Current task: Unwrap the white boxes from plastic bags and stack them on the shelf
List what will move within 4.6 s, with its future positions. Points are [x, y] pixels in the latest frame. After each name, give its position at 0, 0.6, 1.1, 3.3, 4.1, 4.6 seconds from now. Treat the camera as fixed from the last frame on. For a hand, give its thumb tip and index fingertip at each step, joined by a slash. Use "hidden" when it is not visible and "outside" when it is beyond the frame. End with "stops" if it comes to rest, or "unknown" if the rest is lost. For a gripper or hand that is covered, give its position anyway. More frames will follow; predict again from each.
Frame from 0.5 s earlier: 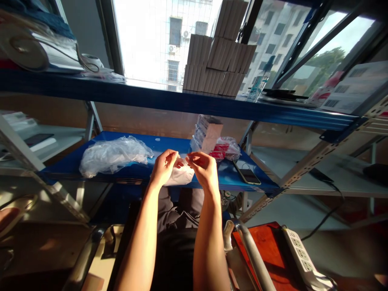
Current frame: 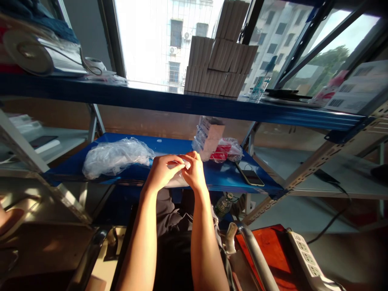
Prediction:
bundle of white boxes in a plastic bag: [178, 179] [180, 176] [178, 173] [197, 148] stops
clear plastic bag: hidden hidden hidden hidden [137, 158] [144, 143]
left hand: [183, 164]/[184, 164] [173, 155]/[178, 154] [166, 159]/[171, 156] [189, 156]/[187, 146] [131, 166]/[134, 166] [135, 155]/[143, 150]
right hand: [183, 164]/[177, 158] [182, 157]/[182, 159] [190, 157]/[191, 163] [193, 158]/[191, 158] [142, 163]/[143, 162] [153, 134]/[149, 133]

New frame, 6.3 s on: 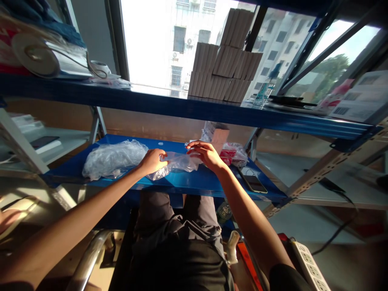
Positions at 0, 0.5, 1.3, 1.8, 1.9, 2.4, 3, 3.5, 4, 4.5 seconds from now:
clear plastic bag: [176, 164] [171, 166] [174, 170] [175, 173] [176, 173] [175, 170] stops
stack of white boxes: [237, 28] [237, 28] [237, 28] [237, 28] [237, 28] [237, 28] [237, 28] [237, 28] [240, 20] [235, 26]
left hand: [170, 162]/[168, 159] [172, 180]/[173, 148] [168, 175]/[173, 179] [166, 178]/[169, 173] [167, 179]/[170, 175] [166, 174]/[167, 169] [164, 171]/[167, 170] [186, 70]/[191, 72] [199, 44]/[204, 35] [222, 13]/[219, 27]
right hand: [193, 148]/[189, 146] [178, 167]/[175, 166] [187, 182]/[181, 173] [189, 184]/[184, 171] [187, 179]/[183, 170] [187, 172]/[187, 170] [184, 175]/[184, 175] [191, 105]/[192, 114] [220, 13]/[222, 1] [225, 7]/outside

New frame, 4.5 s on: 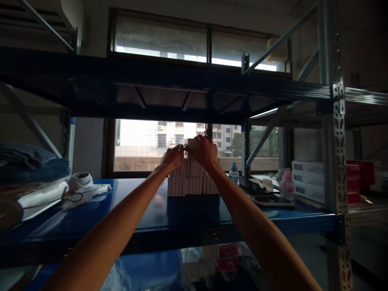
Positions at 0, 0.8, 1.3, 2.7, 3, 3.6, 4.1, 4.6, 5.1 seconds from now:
stack of white boxes: [195, 149] outside outside outside outside outside outside outside outside
left hand: [184, 147]/[184, 148] outside outside unknown
right hand: [185, 145]/[193, 138] outside/[198, 251] outside/[191, 278] outside outside [186, 271]/[184, 254] [180, 278]/[183, 279] [169, 267]/[170, 256] [161, 290]/[160, 282]

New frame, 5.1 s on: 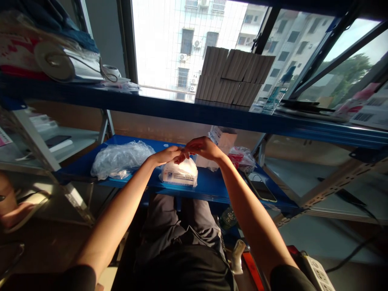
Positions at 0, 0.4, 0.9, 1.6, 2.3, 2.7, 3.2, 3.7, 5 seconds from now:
clear plastic bag: [179, 171] [179, 171] [178, 170] [178, 167] [177, 174] [178, 175] [196, 144] [206, 140] [204, 143]
stack of white boxes: [179, 174] [179, 174] [178, 173] [178, 169] [178, 175] [178, 175] [196, 145] [206, 143] [205, 147]
left hand: [188, 154]/[186, 160] [189, 149]/[185, 160] [182, 152]/[184, 153] [177, 151]/[180, 153] [165, 165]/[160, 169] [176, 179]/[169, 170] unknown
right hand: [186, 151]/[185, 149] [187, 152]/[189, 148] [180, 157]/[183, 148] [180, 153]/[179, 152] [189, 164]/[189, 162] [188, 185]/[187, 174] [195, 157]/[198, 151] [207, 152]/[204, 143] [174, 146]/[170, 148]

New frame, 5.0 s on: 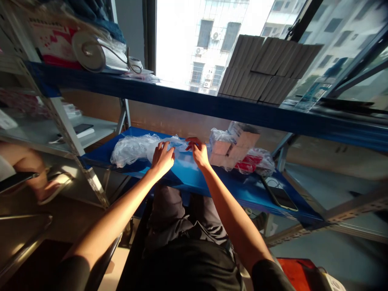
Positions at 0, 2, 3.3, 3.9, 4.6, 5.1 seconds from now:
clear plastic bag: [178, 145] [192, 172] [220, 178] stops
stack of white boxes: [247, 53] [247, 53] [247, 53] [247, 53] [241, 59] [252, 64]
right hand: [192, 141]/[186, 142] [202, 189]/[200, 178] [211, 154]/[208, 158] [260, 62]/[254, 71] [228, 51]/[247, 28] [284, 54]/[301, 27]

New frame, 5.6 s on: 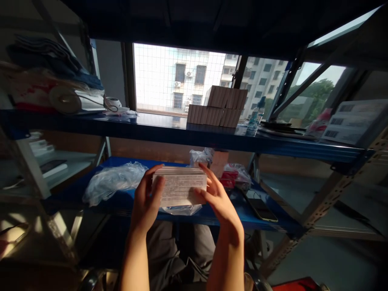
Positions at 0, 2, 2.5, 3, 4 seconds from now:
clear plastic bag: [181, 210] [183, 206] [185, 205] [183, 191] [183, 199]
stack of white boxes: [180, 187] [183, 193] [185, 194] [185, 192] [183, 201]
left hand: [163, 176]/[162, 166] [166, 196]/[169, 186] [165, 195]/[166, 197] unknown
right hand: [195, 191]/[199, 164] [202, 201]/[200, 186] [204, 187]/[202, 190] [198, 167]/[197, 169] [189, 174]/[190, 177]

